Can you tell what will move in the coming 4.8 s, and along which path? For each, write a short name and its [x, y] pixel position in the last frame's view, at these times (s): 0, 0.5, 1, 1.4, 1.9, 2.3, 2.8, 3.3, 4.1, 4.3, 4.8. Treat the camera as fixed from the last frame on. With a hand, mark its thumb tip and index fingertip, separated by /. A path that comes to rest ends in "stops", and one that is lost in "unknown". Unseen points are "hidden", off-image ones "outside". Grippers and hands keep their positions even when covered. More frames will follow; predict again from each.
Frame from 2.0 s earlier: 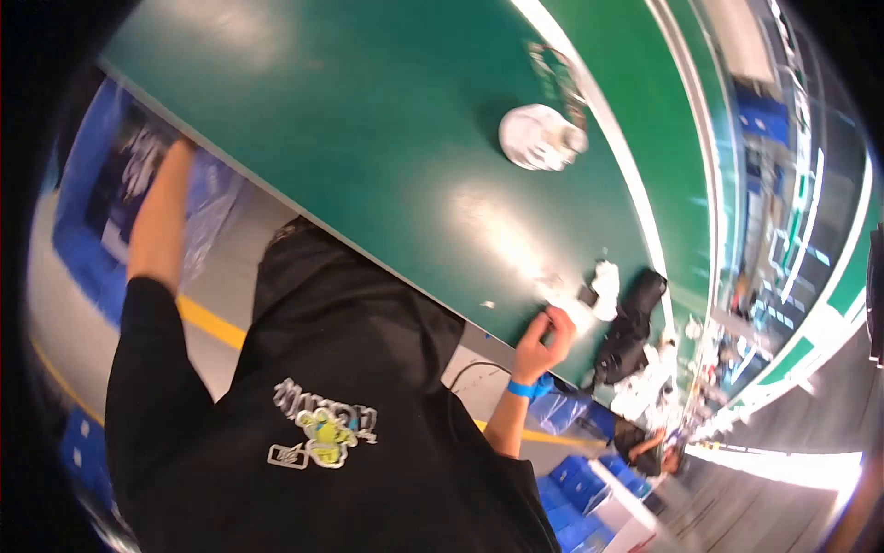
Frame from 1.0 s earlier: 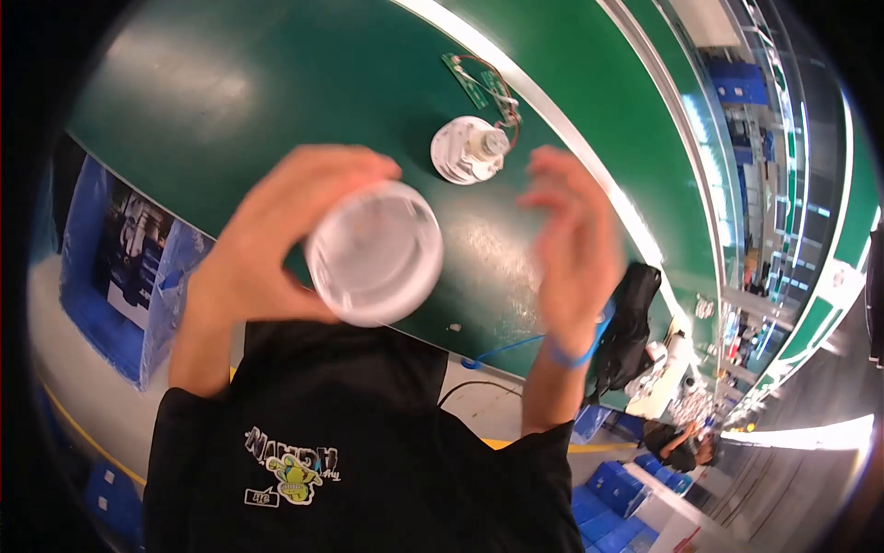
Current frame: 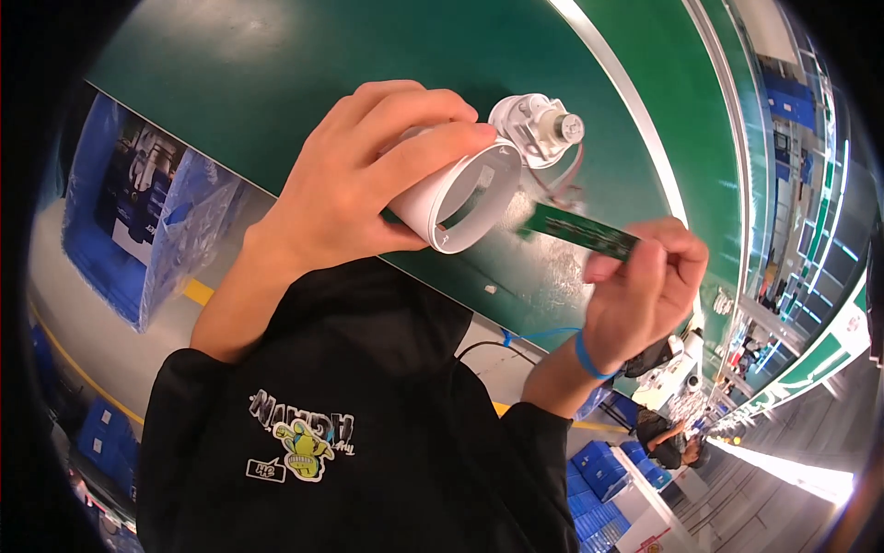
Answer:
white cylindrical camera housing: [449, 188] [424, 190] [418, 170] [413, 160] [421, 157] [424, 155] [455, 156] [450, 170] [433, 182] [435, 180] hidden
green circuit board: [586, 232] [543, 207] [521, 155] [526, 146] [530, 141] [519, 137] [514, 137] [510, 137] [470, 145] [472, 142] hidden
green LED circuit board: [635, 181] [532, 206] [403, 248] [403, 248] [403, 248] [403, 248] [477, 216] [539, 212] [467, 263] [476, 262] [470, 271]
left hand: [432, 208]/[481, 130] [411, 212]/[457, 127] [404, 199]/[455, 111] [392, 189]/[446, 96] [420, 190]/[477, 84] [461, 156]/[480, 124] [474, 185]/[524, 88] [426, 189]/[499, 119] [422, 202]/[471, 132] [425, 206]/[478, 128] unknown
right hand: [647, 240]/[657, 227] [534, 253]/[598, 219] [543, 166]/[566, 169] [566, 159]/[580, 163] [571, 160]/[581, 163] [546, 150]/[561, 154] [526, 122]/[525, 106] [500, 216]/[542, 164] [470, 264]/[510, 267] [485, 265]/[523, 267] [467, 274]/[509, 281]

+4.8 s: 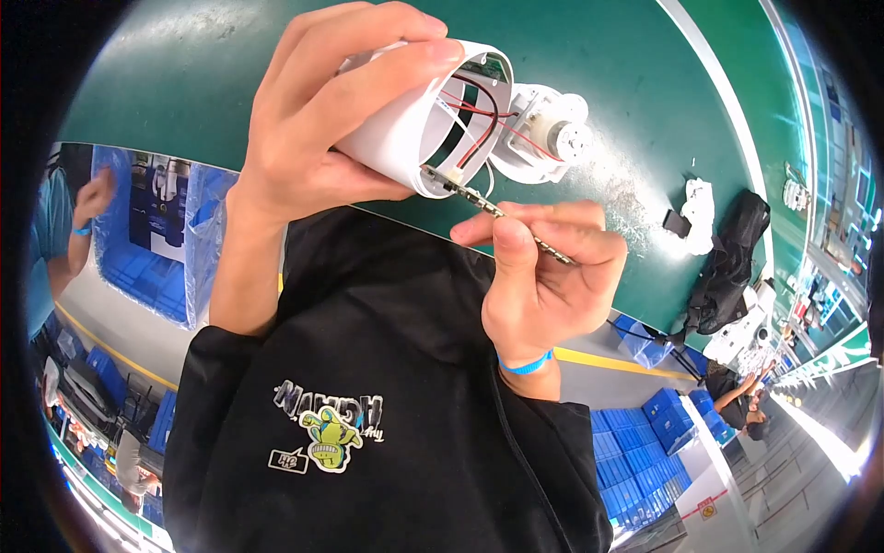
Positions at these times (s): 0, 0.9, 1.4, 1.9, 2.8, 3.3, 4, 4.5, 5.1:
white cylindrical camera housing: hidden hidden [430, 123] [460, 123] [452, 118] [458, 127] [458, 132] [528, 192] [477, 219]
white motor base assembly: [540, 133] [540, 133] [540, 133] [540, 133] [605, 178] [557, 175] [547, 148] [535, 183] [450, 192]
green circuit board: hidden hidden [496, 80] [503, 79] [515, 76] hidden hidden hidden hidden
green LED circuit board: [500, 216] [463, 209] hidden hidden [472, 164] hidden hidden hidden hidden
right hand: [486, 221]/[540, 226] [488, 241]/[510, 242] [457, 230]/[444, 192] [499, 134]/[520, 22] [559, 219]/[643, 144] [559, 244]/[619, 122] [586, 198]/[538, 115] [461, 288]/[520, 139] [440, 298]/[525, 162]

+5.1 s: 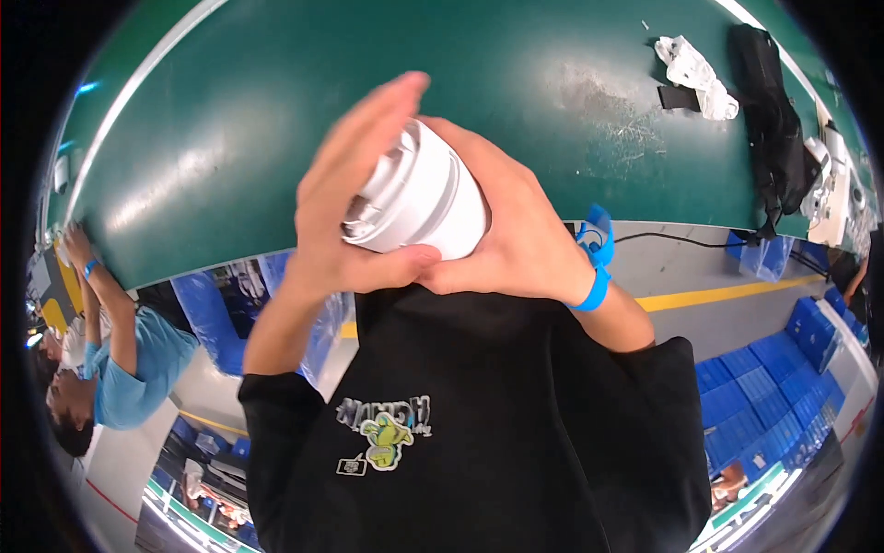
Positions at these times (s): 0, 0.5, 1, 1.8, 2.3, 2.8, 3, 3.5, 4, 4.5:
white cylindrical camera housing: [425, 194] [398, 63] outside hidden hidden hidden hidden hidden hidden hidden
white motor base assembly: [378, 187] [363, 47] hidden hidden hidden hidden hidden hidden hidden hidden
left hand: [436, 266]/[409, 111] [381, 84]/[346, 25] unknown
right hand: [424, 269]/[427, 130] [352, 163]/[408, 31] [421, 10]/outside outside [496, 3]/outside outside [497, 7]/outside [445, 177]/[426, 173] [688, 23]/[653, 35] outside

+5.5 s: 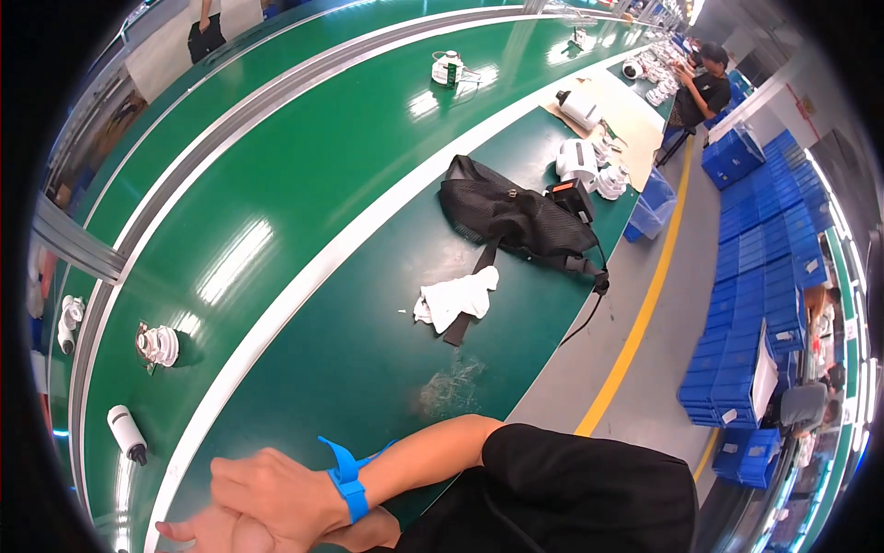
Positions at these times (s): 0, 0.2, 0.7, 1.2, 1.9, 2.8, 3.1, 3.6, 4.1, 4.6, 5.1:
white cylindrical camera housing: [576, 160] [576, 160] [576, 160] [571, 152] [500, 207] [246, 302] [293, 316] [306, 303] [322, 403] [357, 431] [375, 412]
white motor base assembly: [447, 69] [447, 69] [447, 69] [447, 69] [447, 69] [447, 69] [353, 112] [332, 182] [384, 326] stops
green circuit board: hidden hidden hidden hidden hidden hidden hidden hidden hidden [413, 322] [437, 365]
left hand: outside/[170, 545] outside/[173, 548] outside/[171, 540] [208, 434]/[160, 405] [416, 336]/[292, 242] [208, 337]/[219, 307] [248, 347]/[256, 322] [303, 305]/[267, 320] [350, 413]/[275, 412] [391, 430]/[321, 426] [386, 408]/[345, 407]
right hand: outside/[234, 505] [240, 543]/[225, 493] [379, 465]/[402, 436] [557, 155]/[587, 152] [563, 190]/[475, 191] [450, 125]/[482, 99] [389, 123]/[418, 75] [376, 143]/[375, 138] [418, 341]/[379, 284] [405, 336]/[416, 327] [455, 396]/[432, 372]

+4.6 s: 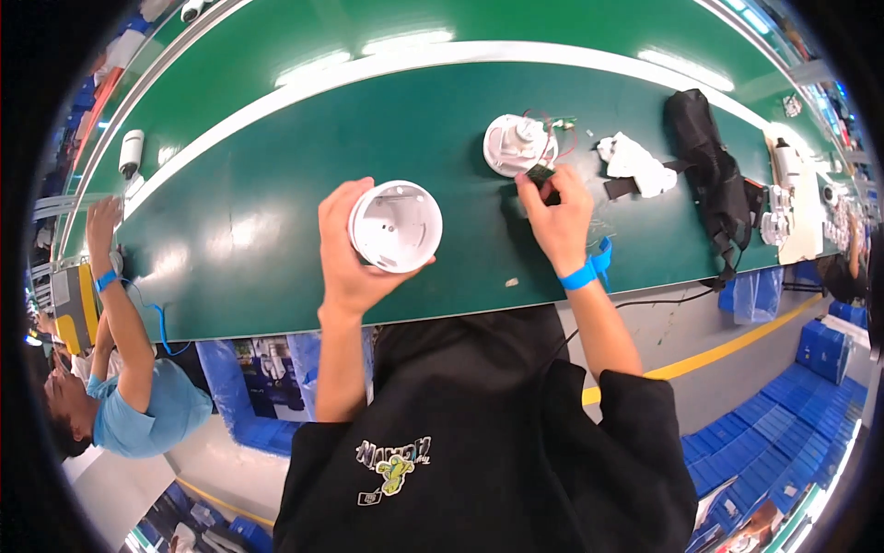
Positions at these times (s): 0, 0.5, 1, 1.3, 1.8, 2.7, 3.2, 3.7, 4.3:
white cylindrical camera housing: [395, 227] [430, 223] [425, 232] [408, 242] [401, 259] [406, 256] [409, 239] [390, 229] [361, 219]
green circuit board: [539, 176] [551, 224] [515, 235] [437, 271] [412, 293] [418, 297] hidden hidden hidden
green LED circuit board: hidden hidden [503, 315] [479, 243] [479, 243] [474, 245] [472, 246] [428, 170] [403, 186]
left hand: [429, 255]/[363, 188] [443, 231]/[408, 189] [439, 232]/[400, 199] [421, 260]/[385, 198] [415, 282]/[387, 217] [434, 279]/[409, 247] [425, 277]/[434, 262] [401, 257]/[418, 252] [380, 245]/[384, 237]
right hand: [520, 181]/[537, 183] [537, 273]/[539, 227] [560, 233]/[539, 225] [493, 287]/[464, 275] [469, 313]/[440, 295] [428, 319]/[443, 279] [443, 282]/[452, 265] [458, 182]/[463, 177] [423, 196]/[438, 194]

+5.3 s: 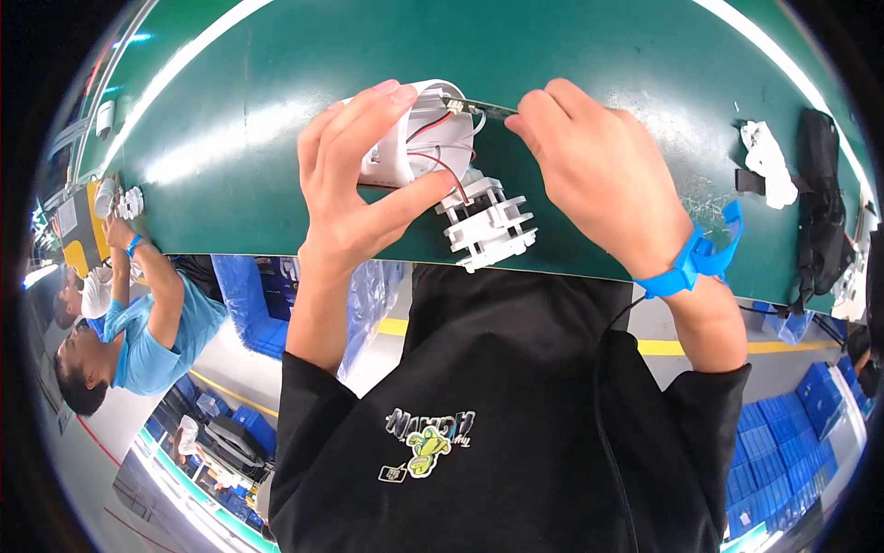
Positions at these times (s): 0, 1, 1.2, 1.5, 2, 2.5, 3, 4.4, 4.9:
white cylindrical camera housing: [417, 135] [439, 136] [423, 127] [433, 130] [407, 150] [398, 171] [399, 167] [472, 174] [515, 219]
white motor base assembly: [486, 221] [486, 221] [486, 221] [486, 221] [486, 221] [486, 221] hidden [554, 184] [577, 227]
green LED circuit board: [479, 106] [470, 107] [423, 100] [433, 101] [420, 112] hidden hidden hidden hidden
left hand: [434, 175]/[444, 175] [452, 181]/[462, 180] [445, 178]/[417, 165] [460, 177]/[419, 164] [438, 177]/[373, 94] [427, 196]/[354, 125] [431, 203]/[371, 122] [487, 203]/[456, 132] [548, 228]/[495, 177]
right hand: [520, 128]/[550, 133] [475, 111]/[473, 85] [448, 100]/[448, 86] [457, 97]/[459, 86] [426, 202]/[450, 62] [399, 224]/[377, 96] [409, 210]/[382, 86] [565, 225]/[523, 155] [520, 300]/[555, 156]

